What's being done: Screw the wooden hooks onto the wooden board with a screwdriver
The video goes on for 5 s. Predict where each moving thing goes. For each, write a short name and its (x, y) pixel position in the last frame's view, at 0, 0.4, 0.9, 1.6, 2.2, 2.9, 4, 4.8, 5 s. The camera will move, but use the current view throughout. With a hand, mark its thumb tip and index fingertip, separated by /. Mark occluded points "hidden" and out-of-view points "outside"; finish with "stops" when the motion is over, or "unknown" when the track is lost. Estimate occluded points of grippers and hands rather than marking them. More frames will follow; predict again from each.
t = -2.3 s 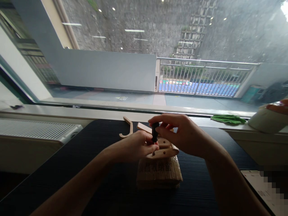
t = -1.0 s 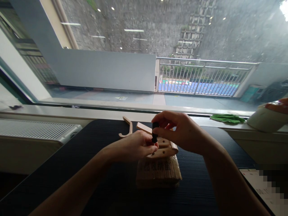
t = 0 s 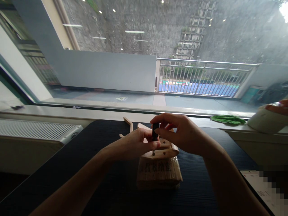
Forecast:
left hand: (161, 143)/(159, 149) (158, 153)/(156, 154) (157, 152)/(156, 155) stops

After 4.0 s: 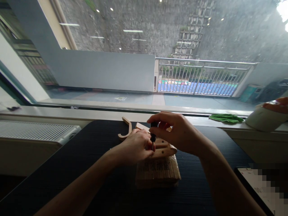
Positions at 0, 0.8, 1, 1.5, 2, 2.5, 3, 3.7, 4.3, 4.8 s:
right hand: (153, 130)/(148, 125) (154, 131)/(146, 125) (156, 130)/(146, 125) (156, 134)/(145, 125) (155, 135)/(146, 125) (152, 135)/(152, 128) (155, 131)/(146, 126) (157, 131)/(148, 124) (159, 131)/(150, 126) (157, 128)/(148, 123)

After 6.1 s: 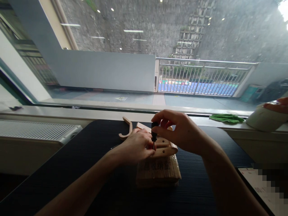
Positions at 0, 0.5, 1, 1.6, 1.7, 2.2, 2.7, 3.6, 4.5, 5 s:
right hand: (156, 130)/(153, 125) (157, 127)/(153, 124) (157, 128)/(151, 124) (160, 126)/(149, 121) (158, 125)/(149, 119) (155, 131)/(155, 127) (153, 127)/(151, 127) (154, 129)/(154, 126) (156, 129)/(160, 128) (156, 130)/(159, 127)

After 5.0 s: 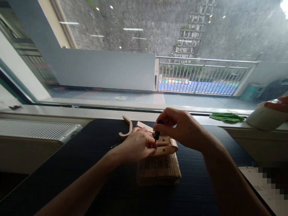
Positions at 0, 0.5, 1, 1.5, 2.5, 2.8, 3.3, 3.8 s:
black-handled screwdriver: (158, 131) (156, 130) (157, 131) (153, 130) (153, 131) (151, 129) (151, 130) (153, 131)
right hand: (156, 129)/(159, 126) (157, 127)/(155, 123) (154, 126)/(151, 121) (157, 126)/(148, 122) (158, 129)/(148, 122) (154, 130)/(148, 121) (156, 127)/(148, 111) (249, 186)/(249, 156)

